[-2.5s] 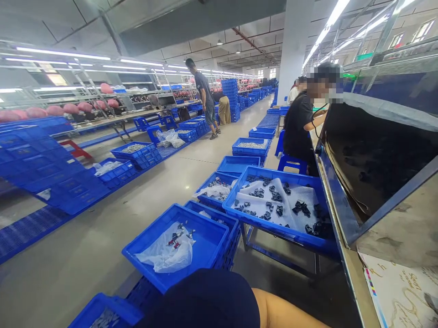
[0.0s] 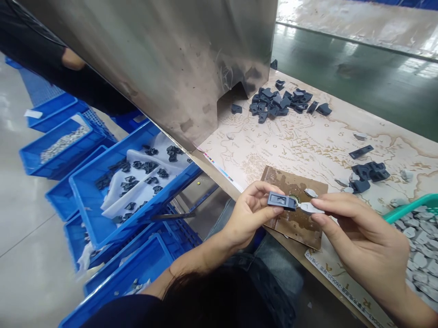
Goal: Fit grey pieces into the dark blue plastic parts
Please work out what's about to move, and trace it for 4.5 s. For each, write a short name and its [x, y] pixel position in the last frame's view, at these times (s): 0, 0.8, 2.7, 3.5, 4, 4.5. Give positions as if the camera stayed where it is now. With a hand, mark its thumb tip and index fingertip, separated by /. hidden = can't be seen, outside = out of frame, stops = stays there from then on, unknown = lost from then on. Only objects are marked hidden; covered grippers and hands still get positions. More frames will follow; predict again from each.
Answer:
small grey plastic piece: [310, 208] [300, 209] [292, 8] stops
small grey plastic piece: hidden hidden hidden [367, 254] [365, 256] [425, 265]
right hand: [313, 211]/[310, 206] [301, 215]/[298, 214] [424, 304]/[421, 300] [352, 253]/[363, 254] [347, 252]/[358, 252] [410, 256]/[399, 253]

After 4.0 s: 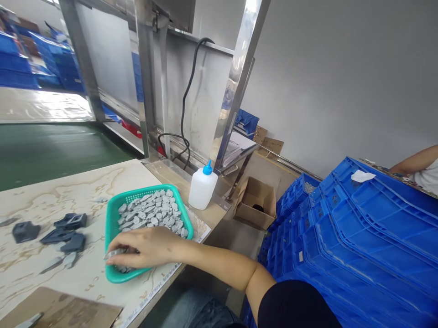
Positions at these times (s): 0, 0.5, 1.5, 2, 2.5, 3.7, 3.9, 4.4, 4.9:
small grey plastic piece: [112, 254] [32, 261] [38, 254] [41, 257] [33, 255] hidden hidden hidden hidden
right hand: [105, 269]/[104, 261] [94, 238]/[104, 236] [98, 235]/[115, 223] [96, 237]/[115, 227] [89, 236]/[113, 223] outside outside outside outside

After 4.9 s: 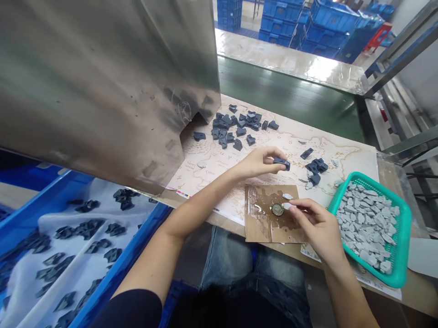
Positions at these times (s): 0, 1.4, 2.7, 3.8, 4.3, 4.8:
dark blue plastic part: [281, 163] [296, 182] [294, 104] stops
small grey plastic piece: [287, 206] [310, 190] [300, 107] stops
dark blue plastic part: hidden hidden [244, 141] hidden [257, 155] [266, 153]
small grey plastic piece: hidden hidden hidden [363, 192] [311, 193] [288, 206]
left hand: [287, 169]/[286, 162] [303, 198]/[302, 187] [244, 145]/[244, 144] [270, 157]/[262, 164] [262, 142]/[267, 146] [274, 159]/[274, 148]
right hand: [289, 204]/[287, 206] [311, 197]/[302, 193] unknown

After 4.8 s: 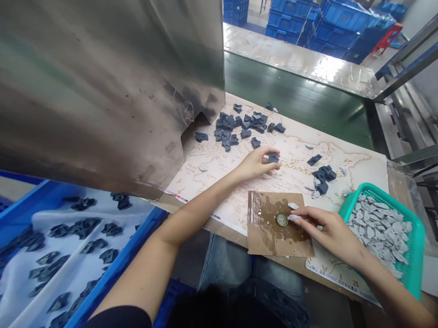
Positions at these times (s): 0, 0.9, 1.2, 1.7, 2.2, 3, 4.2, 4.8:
dark blue plastic part: [272, 159] [273, 156] [275, 158] [274, 160] [276, 162] [275, 162] [287, 168] [288, 172]
small grey plastic piece: [294, 218] [292, 214] [298, 210] [312, 202] stops
small grey plastic piece: hidden hidden hidden hidden hidden [367, 223] [280, 216] [313, 177]
left hand: [281, 165]/[281, 154] [274, 158]/[276, 152] [276, 160]/[279, 154] [274, 163]/[279, 158] [274, 165]/[279, 160] [275, 165]/[278, 161] [286, 172]/[289, 167] [290, 176]/[291, 172]
right hand: [295, 215]/[290, 218] [294, 214]/[289, 213] [305, 212]/[298, 210] [317, 206]/[311, 208] [354, 225]/[352, 222] [361, 225]/[357, 217] [283, 217]/[284, 224] [316, 177]/[316, 180]

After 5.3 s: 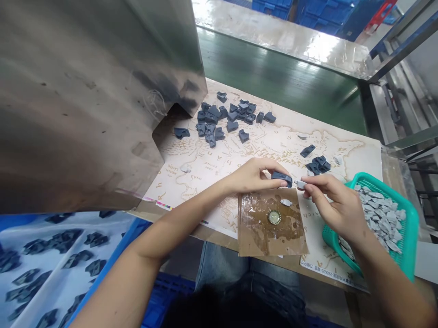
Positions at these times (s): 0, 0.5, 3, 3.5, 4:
small grey plastic piece: [300, 184] [293, 192] hidden hidden hidden
left hand: [285, 184]/[290, 181] [288, 191]/[291, 190] unknown
right hand: [308, 184]/[300, 183] [300, 193]/[294, 197] [370, 232]/[365, 232] [354, 234]/[356, 240] [353, 235]/[353, 237]

